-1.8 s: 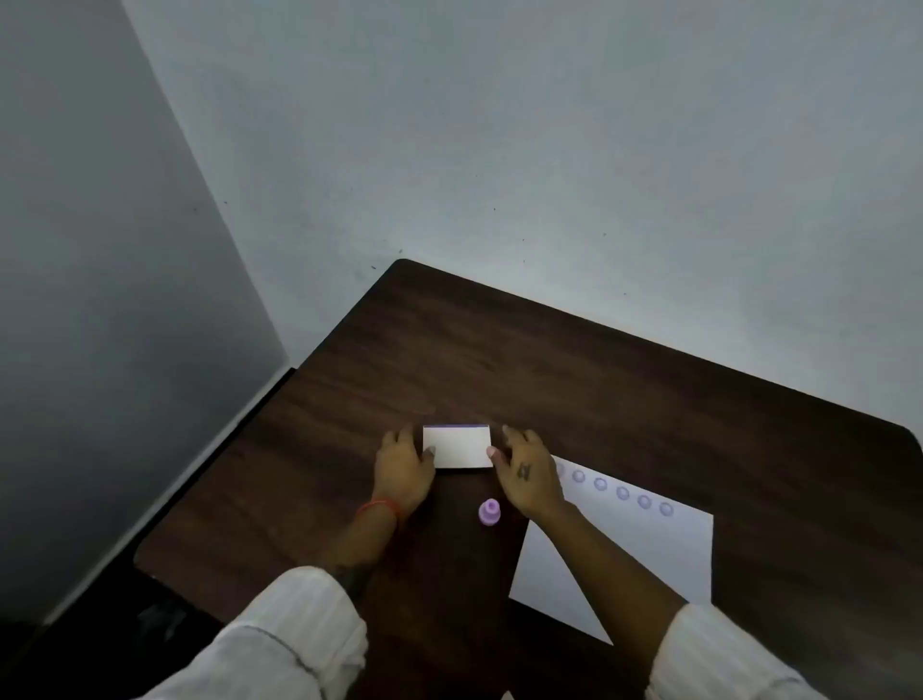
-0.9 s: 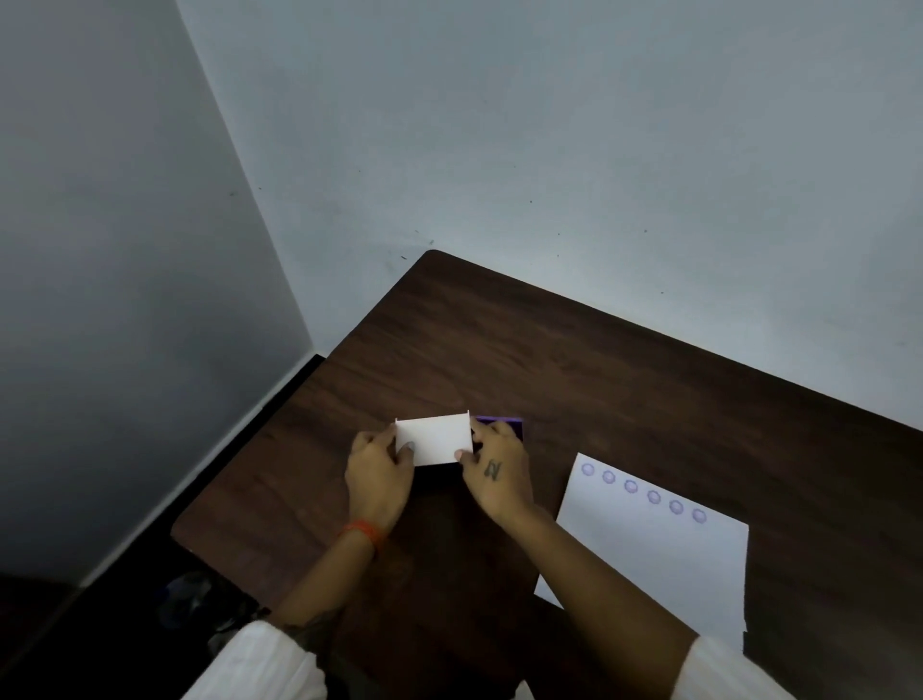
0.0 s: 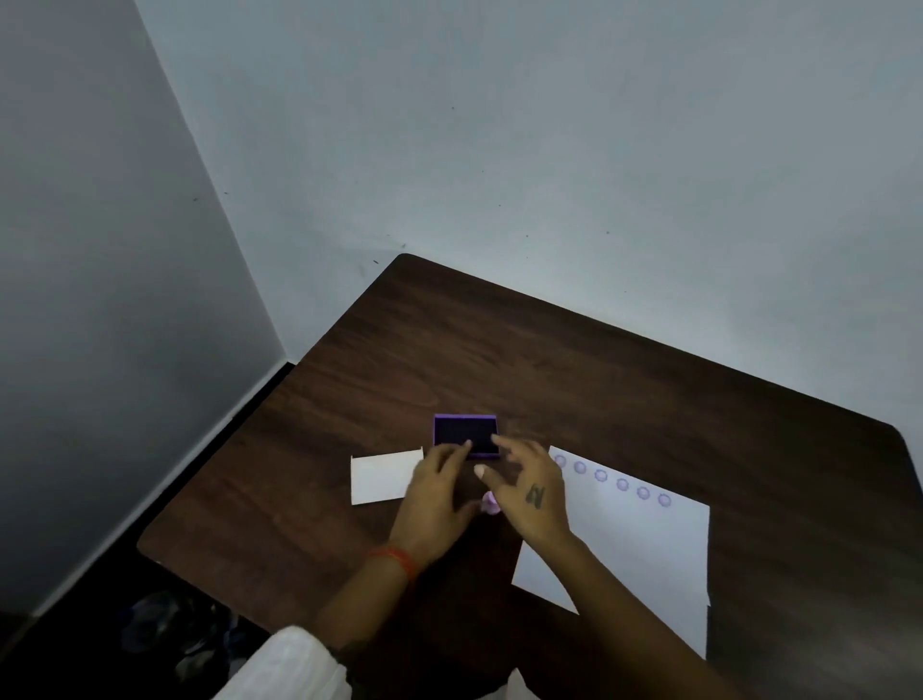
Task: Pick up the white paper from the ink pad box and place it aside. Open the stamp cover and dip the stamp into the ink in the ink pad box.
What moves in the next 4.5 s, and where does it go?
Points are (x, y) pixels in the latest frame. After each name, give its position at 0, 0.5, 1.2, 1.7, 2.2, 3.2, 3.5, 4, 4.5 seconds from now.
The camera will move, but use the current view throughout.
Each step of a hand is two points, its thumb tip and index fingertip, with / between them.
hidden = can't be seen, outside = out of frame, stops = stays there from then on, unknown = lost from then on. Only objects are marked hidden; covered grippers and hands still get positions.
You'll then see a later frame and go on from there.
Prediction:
small purple stamp: (490, 501) (494, 500) (508, 485) (526, 464) (493, 436) (450, 424) (446, 428) (447, 427) (451, 435)
left hand: (482, 496)/(469, 436) (492, 505)/(490, 492) (499, 505)/(496, 487) (499, 515)/(495, 495) (446, 453)/(429, 399) (451, 450)/(438, 403) stops
right hand: (478, 469)/(490, 439) (485, 495)/(486, 498) (508, 485)/(502, 478) (531, 471)/(518, 463) (490, 436)/(489, 425) (460, 430)/(451, 429) (451, 437)/(446, 415) (449, 430)/(446, 424) (457, 432)/(449, 421)

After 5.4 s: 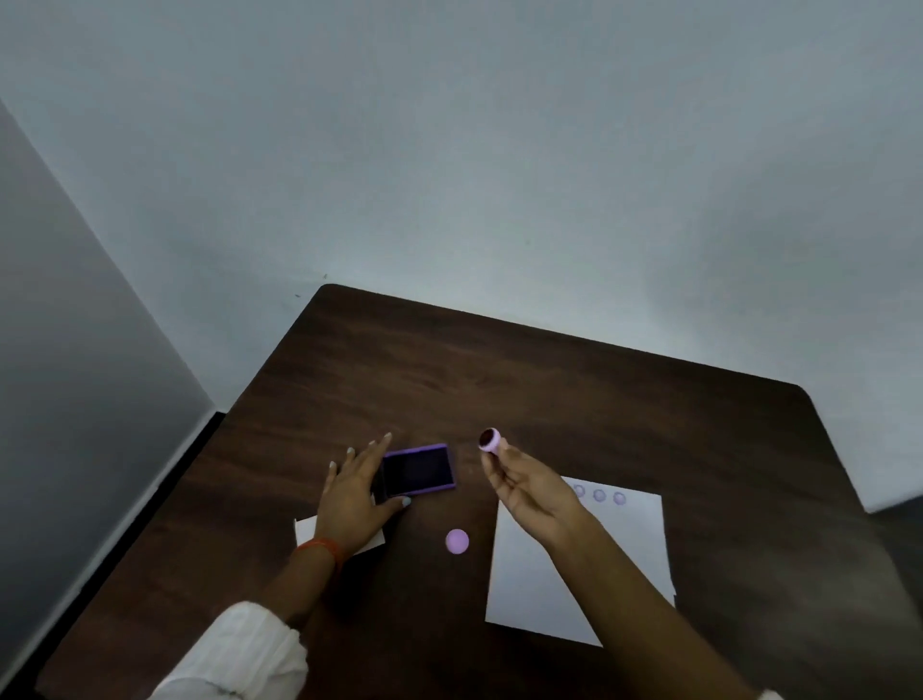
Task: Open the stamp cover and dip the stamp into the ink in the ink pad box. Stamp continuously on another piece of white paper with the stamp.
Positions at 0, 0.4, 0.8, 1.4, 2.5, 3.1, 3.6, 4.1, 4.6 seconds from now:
small purple stamp: (490, 440) (629, 483) (688, 518) (648, 498) (630, 498) (628, 498) (679, 464) (606, 535) (591, 548)
left hand: (407, 492)/(384, 428) (516, 500)/(503, 438) (612, 537)/(605, 480) (614, 541)/(600, 475) (615, 536)/(601, 473) (614, 537)/(601, 473) (615, 517)/(596, 454) (481, 569)/(462, 508) (466, 556)/(460, 528)
right hand: (491, 448)/(484, 437) (634, 494)/(614, 482) (685, 519)/(668, 511) (651, 487)/(650, 492) (627, 500)/(627, 485) (627, 505)/(627, 482) (677, 466)/(671, 463) (608, 540)/(594, 537) (594, 552)/(579, 546)

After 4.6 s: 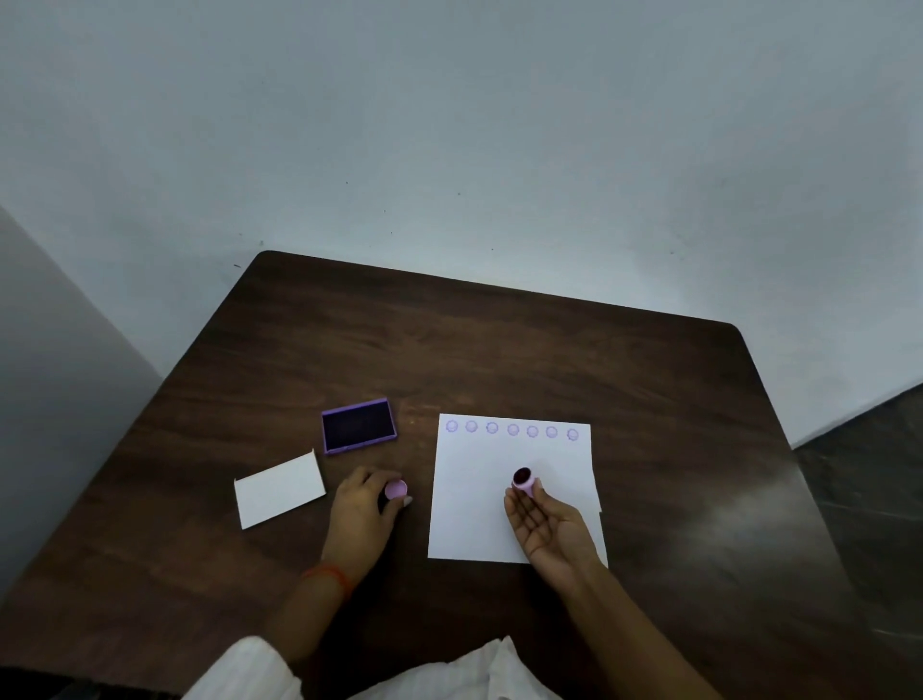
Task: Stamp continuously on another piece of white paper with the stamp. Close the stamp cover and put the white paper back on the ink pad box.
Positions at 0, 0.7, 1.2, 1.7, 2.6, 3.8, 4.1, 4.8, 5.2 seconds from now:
small white paper card: (280, 489) (280, 489) (280, 489) (280, 489) (280, 489) (279, 487) (283, 486) (356, 429) (361, 430)
small purple stamp: (525, 481) (438, 476) (432, 480) (426, 475) (406, 465) (393, 471) stops
round purple stamp cap: (397, 489) (420, 483) (417, 485) (412, 480) (399, 470) (399, 480) stops
left hand: (407, 497)/(402, 473) (439, 488)/(433, 459) (425, 500)/(420, 456) (423, 486)/(422, 463) (392, 491)/(380, 451) (256, 512)/(221, 493) (265, 508)/(245, 491) (332, 443)/(313, 428) (338, 444)/(321, 427)
right hand: (527, 484)/(514, 480) (432, 472)/(433, 462) (420, 479)/(420, 470) (421, 469)/(425, 463) (402, 452)/(399, 470) (303, 492)/(317, 459) (304, 494)/(314, 468) (381, 428)/(392, 419) (382, 427)/(394, 419)

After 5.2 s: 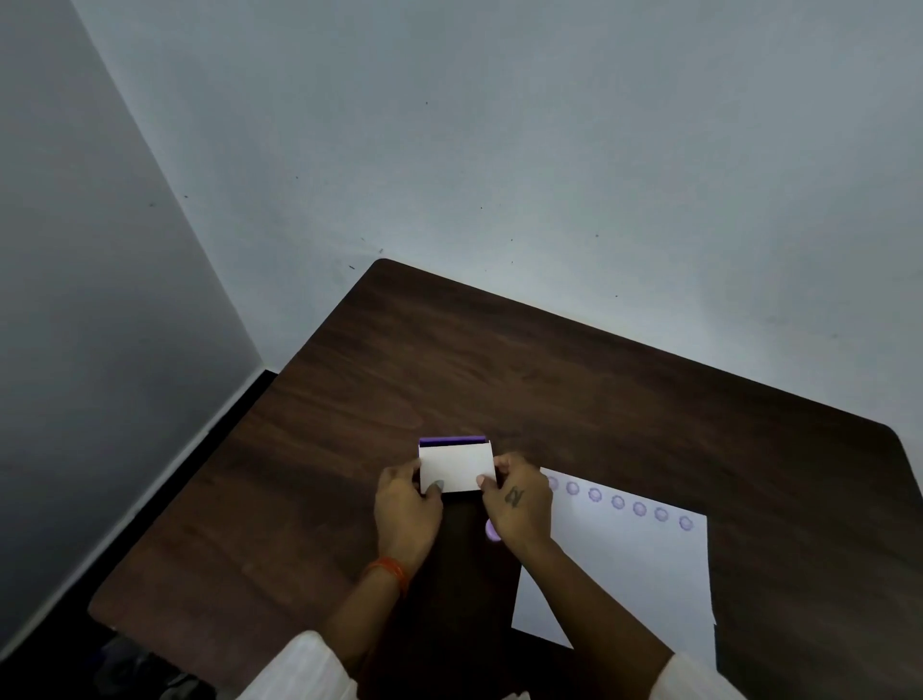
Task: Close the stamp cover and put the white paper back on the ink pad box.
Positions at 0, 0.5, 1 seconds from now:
left hand: (436, 481)/(419, 457) (425, 483)/(418, 458) (418, 471)/(412, 458)

